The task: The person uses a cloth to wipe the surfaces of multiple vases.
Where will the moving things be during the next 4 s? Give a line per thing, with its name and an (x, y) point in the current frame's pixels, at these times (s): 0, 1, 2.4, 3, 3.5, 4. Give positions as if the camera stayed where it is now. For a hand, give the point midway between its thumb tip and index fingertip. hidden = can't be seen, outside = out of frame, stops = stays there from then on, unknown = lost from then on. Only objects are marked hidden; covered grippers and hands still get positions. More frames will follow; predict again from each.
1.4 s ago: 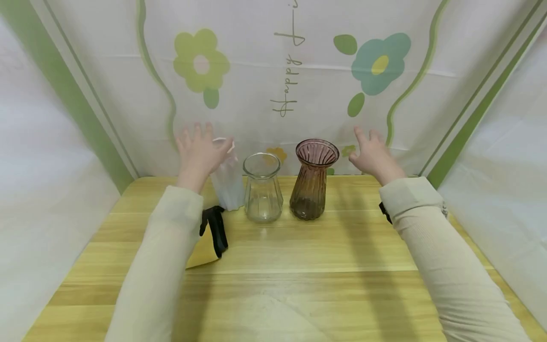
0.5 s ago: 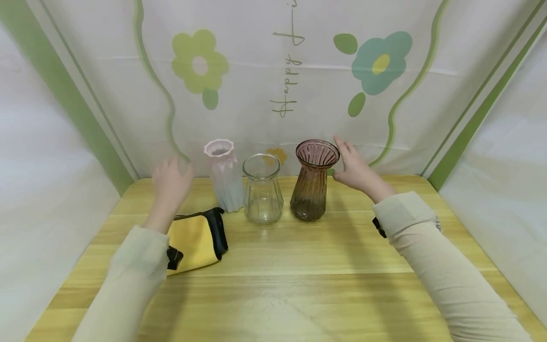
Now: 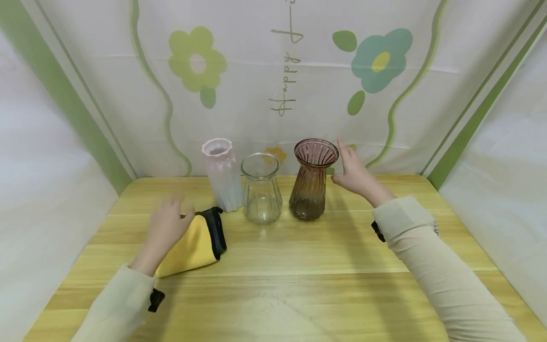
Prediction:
yellow and black cloth: (195, 243) (195, 241) (201, 239) (203, 238) (212, 237) (225, 235)
left hand: (185, 203) (204, 236) (201, 232) (204, 229) (212, 225) (221, 224)
right hand: (338, 156) (338, 163) (325, 156) (318, 155) stops

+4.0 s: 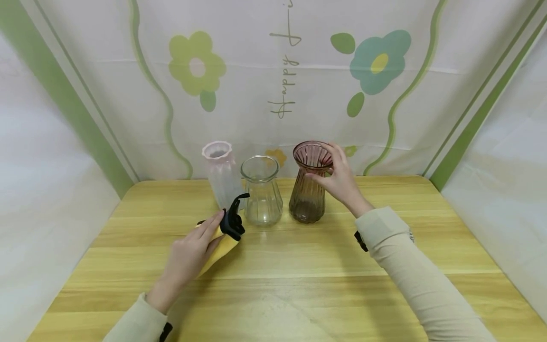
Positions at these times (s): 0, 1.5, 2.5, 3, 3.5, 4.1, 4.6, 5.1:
yellow and black cloth: (222, 237) (274, 218) (293, 208) (303, 208) (303, 209) (301, 211) (297, 217) (300, 207)
purple ribbed glass vase: (309, 184) (313, 192) (315, 197) (316, 195) (318, 194) stops
left hand: (221, 227) (271, 206) (288, 192) (300, 200) (299, 199) (303, 204) (299, 209) (301, 195)
right hand: (314, 159) (316, 170) (319, 171) (321, 169) (315, 164) (316, 164) (318, 163) (322, 163)

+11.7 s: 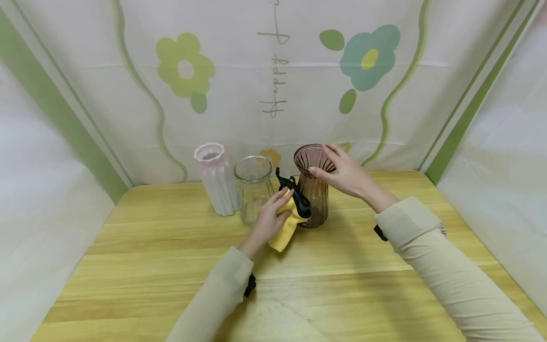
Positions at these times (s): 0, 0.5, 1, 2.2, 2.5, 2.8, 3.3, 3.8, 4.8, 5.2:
yellow and black cloth: (291, 212) (291, 203) (295, 207) (294, 201) (290, 212) (289, 212) (291, 203) (295, 203) stops

